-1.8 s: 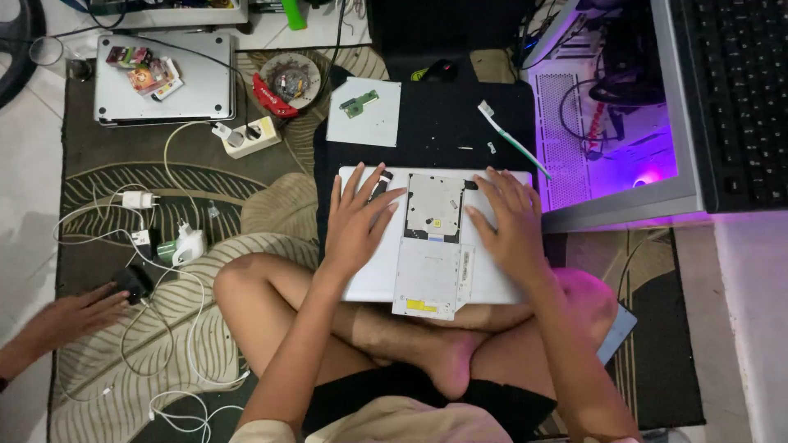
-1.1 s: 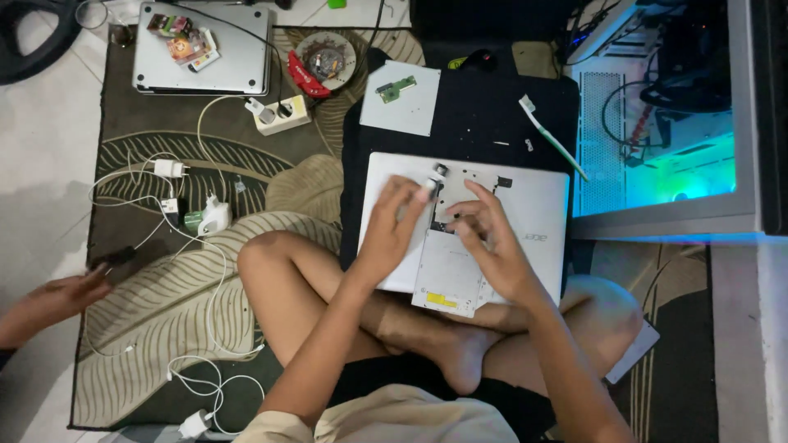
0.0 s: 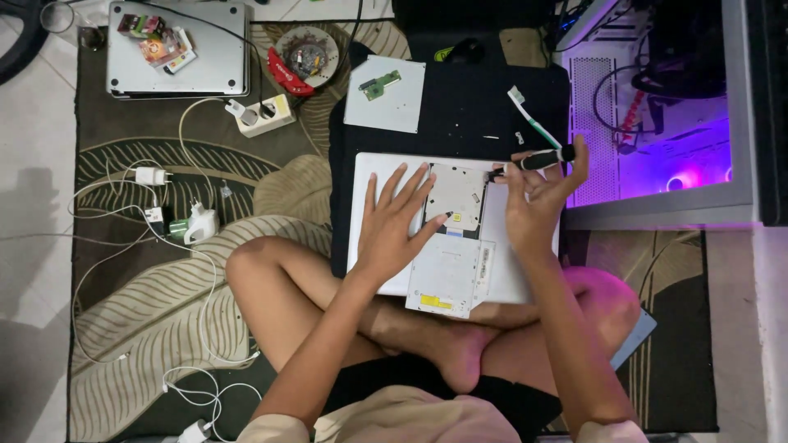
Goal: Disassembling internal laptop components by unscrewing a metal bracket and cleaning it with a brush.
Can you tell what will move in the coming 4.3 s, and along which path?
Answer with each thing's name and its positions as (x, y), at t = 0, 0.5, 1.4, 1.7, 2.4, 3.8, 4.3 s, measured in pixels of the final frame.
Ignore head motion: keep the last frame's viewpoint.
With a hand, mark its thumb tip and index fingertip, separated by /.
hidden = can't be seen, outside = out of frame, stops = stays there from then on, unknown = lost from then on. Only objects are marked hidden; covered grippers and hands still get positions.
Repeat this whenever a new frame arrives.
black and silver precision screwdriver: (536, 161) (506, 161) (500, 162) (490, 165) (488, 160) (486, 154) (479, 158)
left hand: (446, 216)/(435, 175) (447, 216)/(436, 177) (446, 218)/(431, 175) (447, 219)/(431, 174) (429, 205)/(432, 175) (442, 213)/(432, 176) (478, 171)/(495, 127)
right hand: (511, 166)/(587, 137) (489, 168)/(547, 139) (483, 170)/(537, 141) (472, 174)/(510, 143) (470, 172)/(503, 134) (476, 171)/(500, 128) (476, 170)/(495, 126)

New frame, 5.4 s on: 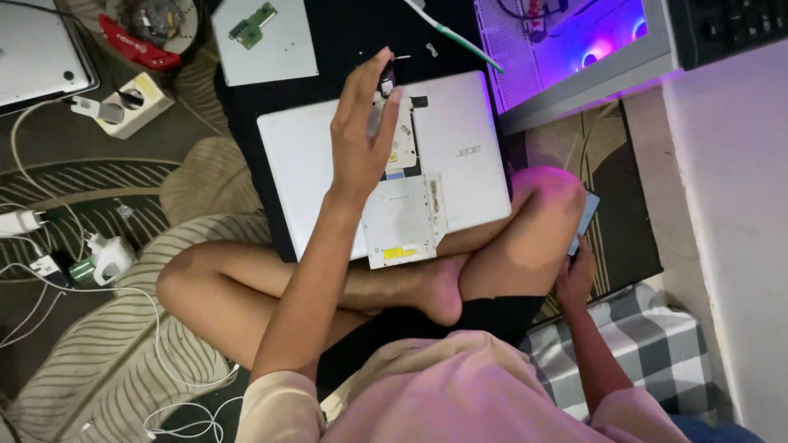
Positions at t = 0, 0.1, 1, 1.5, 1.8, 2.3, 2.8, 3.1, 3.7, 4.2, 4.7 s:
smartphone: (584, 221) (585, 219) (587, 219) (587, 219) (583, 215) (587, 213) (639, 170) (643, 154) (608, 179) (599, 176) (616, 188)
left hand: (401, 94)/(388, 55) (398, 94)/(384, 60) (394, 99)/(385, 60) (391, 104)/(374, 66) (391, 108)/(379, 71) (390, 107)/(376, 68) (395, 106)/(379, 69) (396, 105)/(380, 71) (393, 104)/(379, 67) (394, 104)/(383, 76) (391, 104)/(387, 93)
right hand: (565, 259)/(578, 236) (565, 260)/(575, 238) (601, 238)/(619, 228) (571, 231)/(601, 241) (570, 230)/(590, 229) (576, 232)/(604, 218) (620, 190)/(663, 174) (624, 173)/(670, 152) (594, 199)/(627, 178) (590, 162)/(594, 153) (377, 102)/(394, 58)

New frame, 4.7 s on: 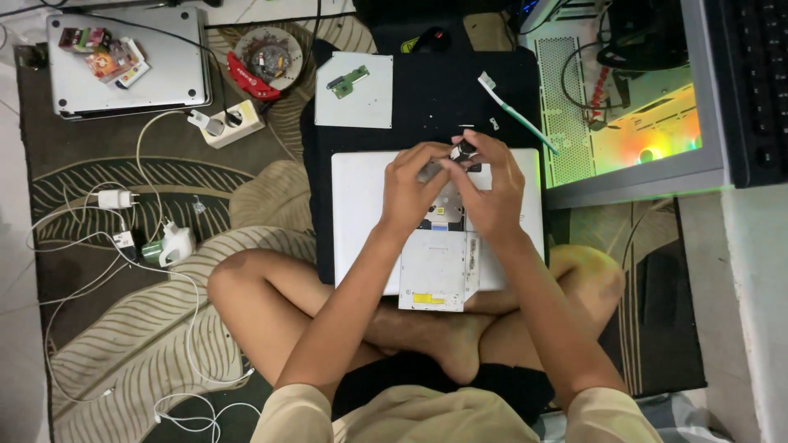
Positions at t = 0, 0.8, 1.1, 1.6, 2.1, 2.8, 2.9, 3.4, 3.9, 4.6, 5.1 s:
black and silver precision screwdriver: (461, 153) (466, 155) (468, 150) (461, 155) (467, 151) (470, 152) (470, 156) (470, 156) (469, 153) (469, 152) (490, 142)
left hand: (455, 164)/(454, 155) (426, 202)/(412, 160) (433, 205)/(412, 157) (439, 219)/(414, 162) stops
right hand: (443, 161)/(468, 130) (450, 167)/(485, 134) (446, 164)/(489, 130) (448, 165)/(477, 132) (451, 162)/(487, 135) (452, 165)/(493, 135) (454, 167)/(490, 138) (454, 167)/(492, 135) (451, 167)/(492, 133) (458, 165)/(495, 133) (470, 151)/(532, 120)

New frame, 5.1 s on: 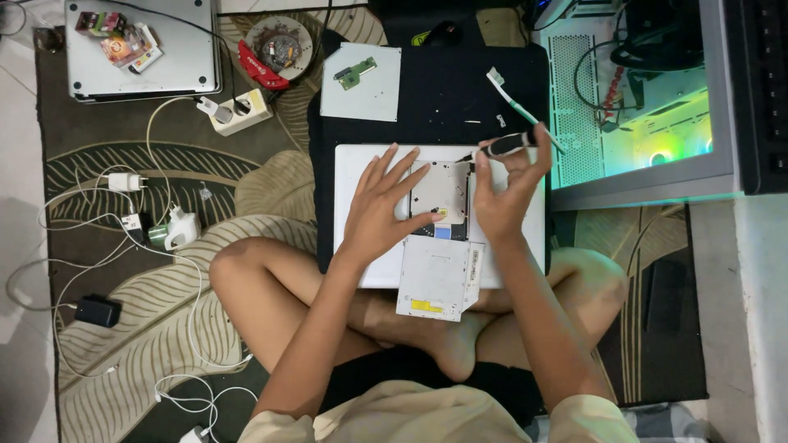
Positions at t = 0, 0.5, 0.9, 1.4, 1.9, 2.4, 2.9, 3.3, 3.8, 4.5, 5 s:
black and silver precision screwdriver: (502, 146) (519, 139) (529, 137) (530, 137) (532, 133) (508, 162) (505, 160) (501, 155) (495, 156) stops
left hand: (444, 220)/(428, 167) (468, 172)/(462, 164) (453, 110)/(450, 106) (447, 86)/(451, 72) (419, 145)/(401, 124) (447, 217)/(415, 159) (445, 216)/(419, 162) (445, 213)/(423, 163) (444, 219)/(421, 163) (451, 243)/(425, 168) (439, 223)/(422, 169)
right hand: (482, 154)/(546, 126) (501, 147)/(566, 118) (510, 146)/(578, 120) (506, 153)/(569, 113) (513, 143)/(582, 116) (493, 174)/(548, 150) (488, 171)/(542, 145) (478, 169)/(526, 140) (472, 171)/(516, 139) (479, 167)/(518, 137) (472, 168)/(513, 138)

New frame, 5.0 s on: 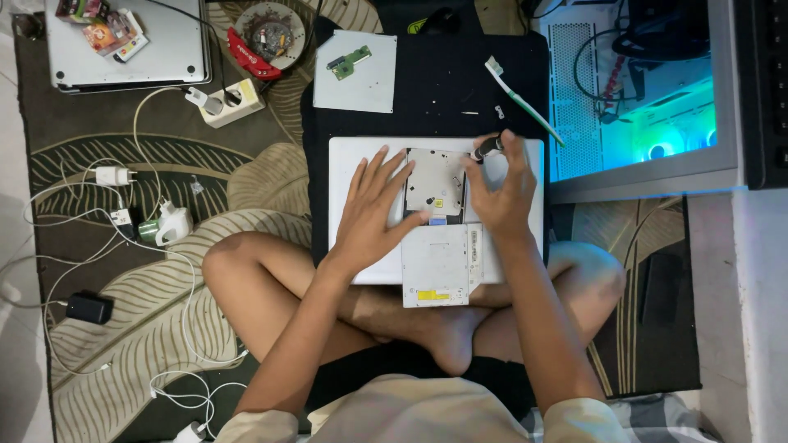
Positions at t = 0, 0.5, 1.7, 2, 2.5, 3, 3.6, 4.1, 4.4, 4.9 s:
black and silver precision screwdriver: (488, 148) (496, 146) (495, 151) (503, 148) (504, 144) (506, 147) (507, 144) (538, 135) stops
left hand: (432, 216)/(415, 161) (418, 194)/(415, 155) (422, 197)/(415, 155) (421, 196)/(414, 156) (422, 197)/(415, 157) (423, 196)/(416, 157) (422, 196)/(415, 158) (426, 194)/(419, 160) (472, 171)/(464, 162) (465, 121)/(460, 121)
right hand: (465, 160)/(508, 128) (481, 158)/(524, 128) (472, 164)/(524, 137) (479, 159)/(538, 135) (484, 158)/(537, 134) (486, 160)/(537, 135) (480, 155)/(544, 128) (514, 141)/(593, 119) (511, 138)/(583, 110) (517, 141)/(589, 117)

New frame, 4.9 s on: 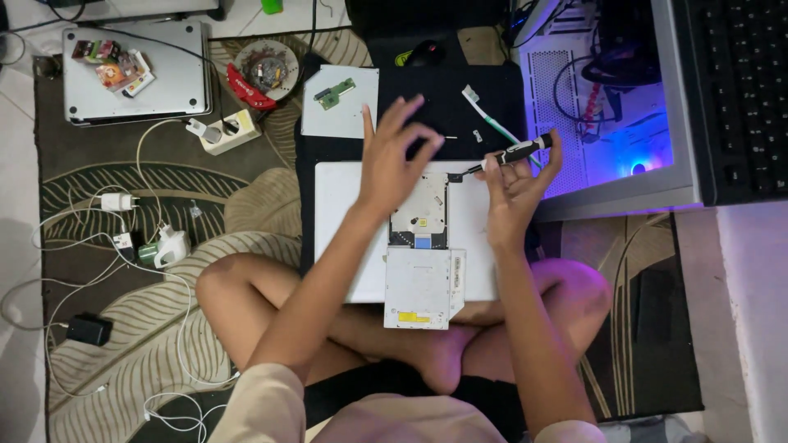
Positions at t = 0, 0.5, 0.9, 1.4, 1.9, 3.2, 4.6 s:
black and silver precision screwdriver: (513, 153) (516, 150) (518, 149) (488, 180) (477, 205) (457, 216) (465, 214)
left hand: (440, 143)/(436, 144) (433, 100)/(427, 93) (393, 145)/(393, 137) (412, 218)/(391, 171) (416, 223)/(405, 179) stops
right hand: (492, 161)/(559, 138) (488, 162)/(555, 133) (498, 156)/(566, 134) (465, 188)/(532, 162) (463, 217)/(515, 190) (443, 223)/(472, 201) (445, 224)/(482, 202)

